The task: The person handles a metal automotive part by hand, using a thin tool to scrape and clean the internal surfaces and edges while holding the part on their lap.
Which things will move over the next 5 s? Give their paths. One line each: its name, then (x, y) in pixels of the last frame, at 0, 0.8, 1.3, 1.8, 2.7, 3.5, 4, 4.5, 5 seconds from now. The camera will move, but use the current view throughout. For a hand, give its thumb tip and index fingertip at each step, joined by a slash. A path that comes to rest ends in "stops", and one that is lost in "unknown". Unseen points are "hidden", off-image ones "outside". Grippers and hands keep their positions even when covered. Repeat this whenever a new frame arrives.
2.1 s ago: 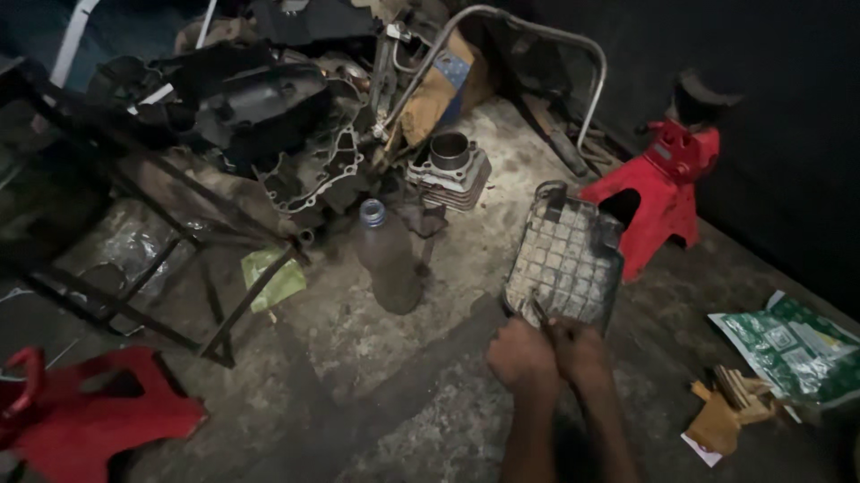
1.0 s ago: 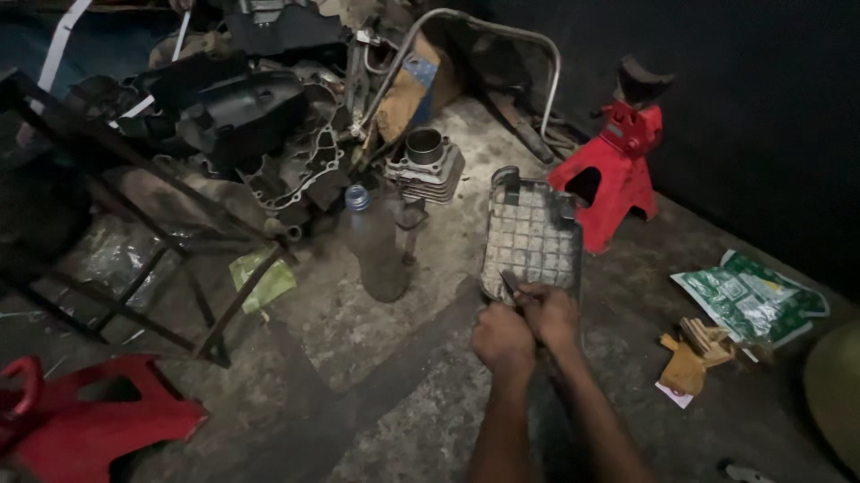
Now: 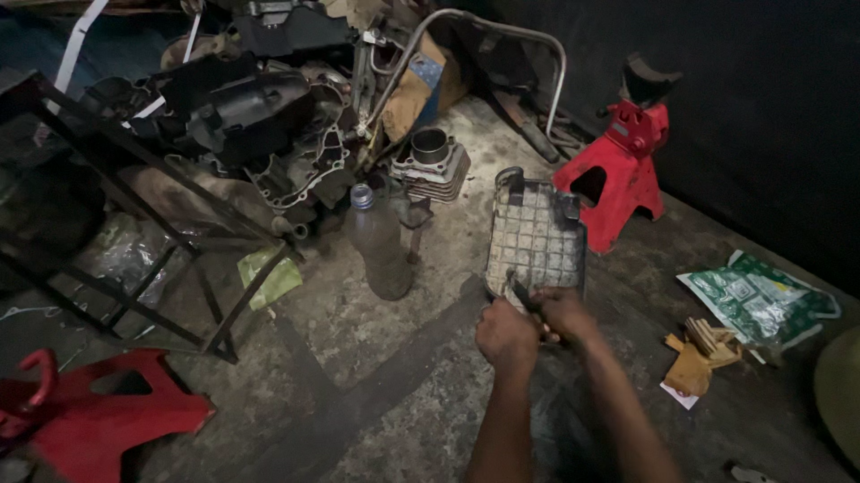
thin flat metal scraper blade: (523, 295) (523, 294) (521, 292) (517, 297) (531, 321) (529, 318) (525, 313) (532, 301) (529, 308)
left hand: (532, 320)/(514, 322) (524, 314)/(510, 315) (528, 307)/(507, 316) (513, 310)/(508, 316) (496, 306)/(503, 311) (502, 297)/(508, 308) (502, 296)/(508, 315) (504, 293)/(507, 301) (505, 295)/(512, 317)
right hand: (537, 296)/(530, 306) (532, 292)/(529, 301) (528, 288)/(528, 293) (526, 292)/(526, 301) (541, 333)/(532, 338) (535, 326)/(553, 327) (535, 313)/(542, 317) (541, 308)/(544, 310) (535, 309)/(540, 309)

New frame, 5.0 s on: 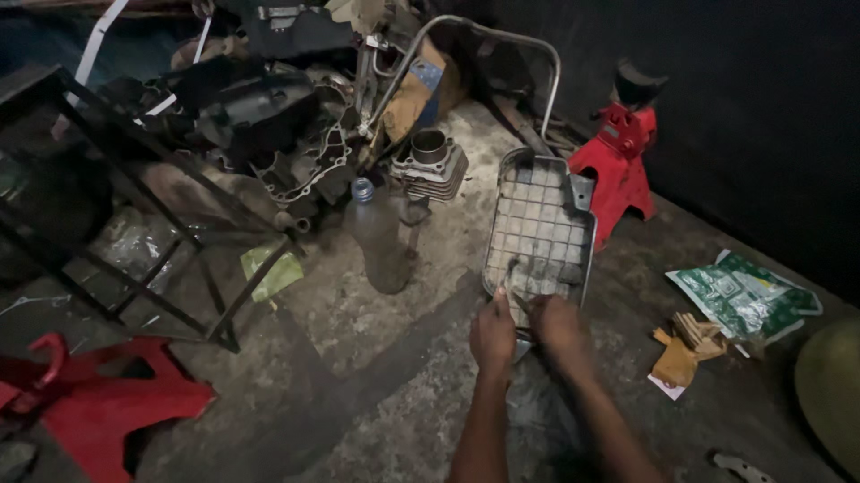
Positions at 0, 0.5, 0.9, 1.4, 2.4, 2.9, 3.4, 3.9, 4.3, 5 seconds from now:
dirty grid-ribbed metal cover: (540, 239) (523, 246) (515, 248) (514, 239) stops
thin flat metal scraper blade: (525, 305) (573, 257) (553, 275) (529, 296) (512, 307) (509, 305) (506, 301) (503, 309) (509, 299) (507, 304)
left hand: (501, 290)/(508, 312) (498, 291)/(505, 304) (493, 283)/(489, 302) (488, 290)/(487, 296) (492, 287)/(483, 276) (491, 297)/(474, 274) (490, 293)/(476, 270) (488, 294)/(475, 273) (493, 294)/(476, 272) (492, 295)/(469, 277)
right hand: (531, 305)/(536, 305) (560, 279)/(558, 276) (583, 292)/(556, 292) (539, 321)/(542, 293) (511, 321)/(518, 298) (509, 318)/(517, 300) (508, 315)/(516, 304) (509, 317)/(511, 305) (516, 314)/(520, 301) (513, 321)/(521, 308)

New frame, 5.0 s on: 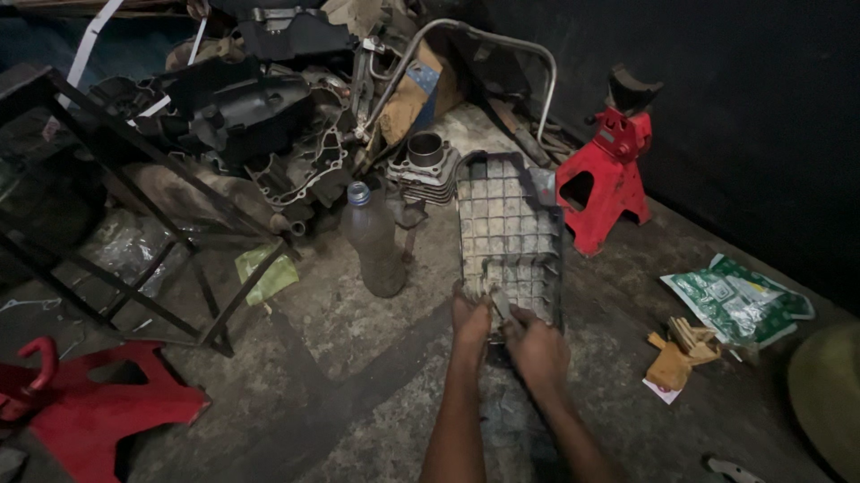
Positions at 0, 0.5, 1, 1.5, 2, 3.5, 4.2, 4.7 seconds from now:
thin flat metal scraper blade: (503, 307) (504, 310) (505, 304) (504, 314) (507, 311) (508, 291) stops
right hand: (508, 325)/(516, 311) (508, 322)/(521, 313) (506, 320)/(518, 310) (511, 322)/(517, 317) (521, 315)/(527, 310) (523, 297)/(524, 311) (514, 305)/(511, 303) (512, 302)/(515, 297)

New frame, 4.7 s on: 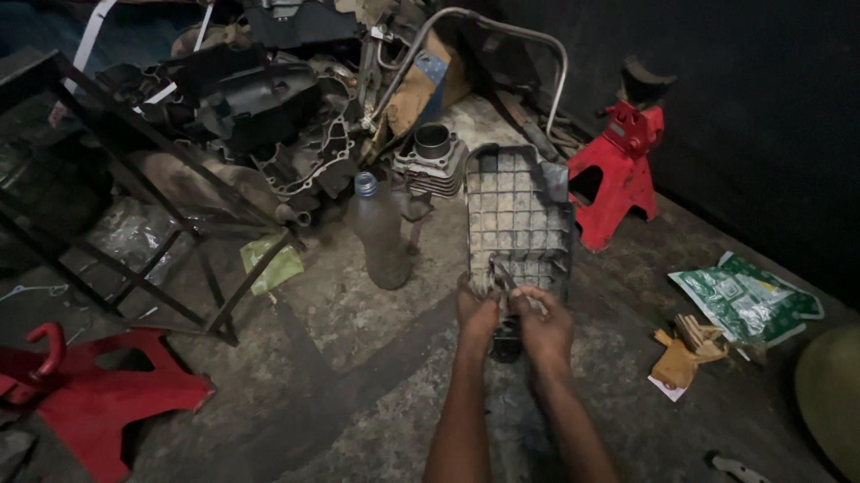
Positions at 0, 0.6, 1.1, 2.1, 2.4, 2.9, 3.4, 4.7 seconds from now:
right hand: (517, 295)/(521, 290) (499, 296)/(507, 276) (508, 295)/(516, 274) (502, 296)/(509, 283) (505, 293)/(514, 276) (501, 293)/(510, 277) stops

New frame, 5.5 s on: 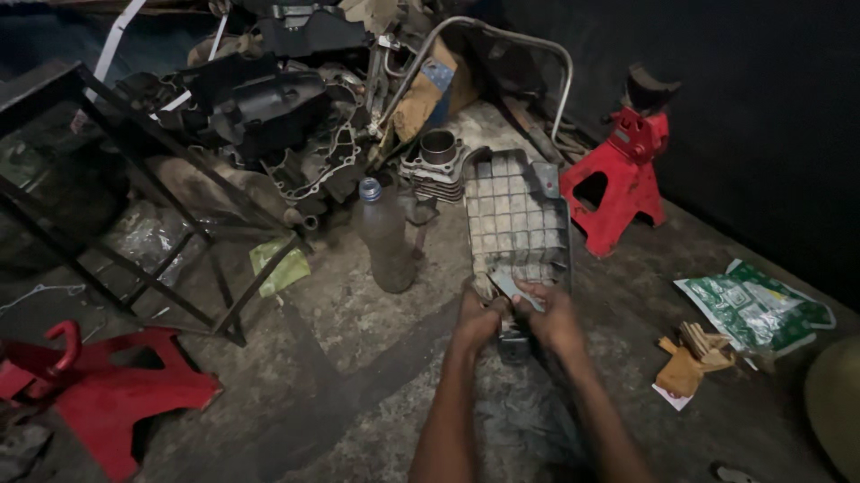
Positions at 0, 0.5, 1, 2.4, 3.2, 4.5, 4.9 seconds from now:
dirty grid-ribbed metal cover: (517, 240) (528, 240) (535, 250) (541, 247) stops
thin flat metal scraper blade: (512, 287) (515, 287) (514, 279) (523, 255) (522, 255) (508, 256) (524, 234)
left hand: (503, 300)/(496, 281) (507, 300)/(499, 274) (513, 298)/(506, 277) (518, 307)/(508, 281) (523, 295)/(516, 280) (521, 298)/(515, 286) (522, 301)/(517, 296)
right hand: (514, 296)/(516, 279) (517, 299)/(521, 284) (513, 284)/(521, 269) (531, 263)/(534, 251) (527, 271)/(529, 261) (509, 278)/(513, 267) (538, 260)/(534, 252)

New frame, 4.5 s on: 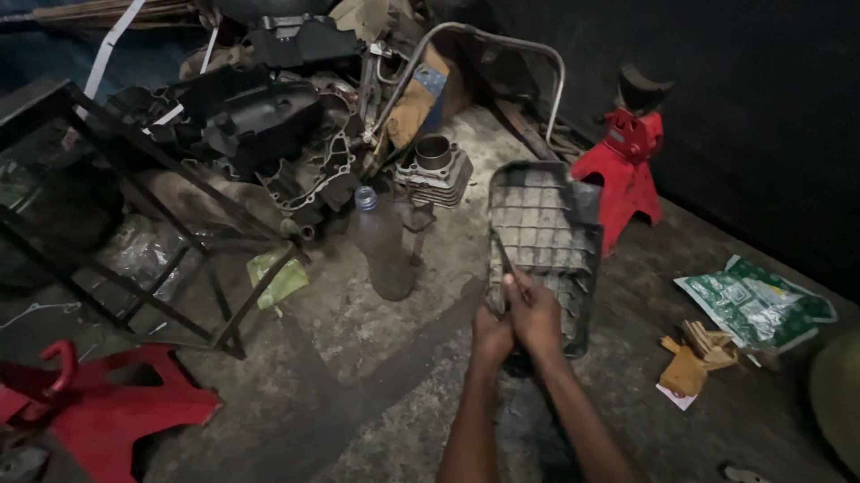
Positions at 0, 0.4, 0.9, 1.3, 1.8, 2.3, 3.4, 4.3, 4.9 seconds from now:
dirty grid-ribbed metal cover: (543, 258) (543, 251) (534, 281) (539, 293) stops
thin flat metal scraper blade: (505, 259) (521, 237) (543, 246) (550, 256) (532, 245) stops
left hand: (520, 301)/(514, 288) (521, 304)/(516, 299) (511, 310)/(498, 323) (505, 333)/(496, 334) (504, 333)/(491, 325) (509, 338)/(496, 328) stops
right hand: (508, 281)/(511, 269) (536, 262)/(532, 255) (558, 266)/(551, 258) (559, 267)/(556, 266) (542, 250)/(541, 248) (543, 253)/(536, 250) (539, 255)/(530, 248) (549, 254)/(538, 247) (551, 255)/(536, 249)

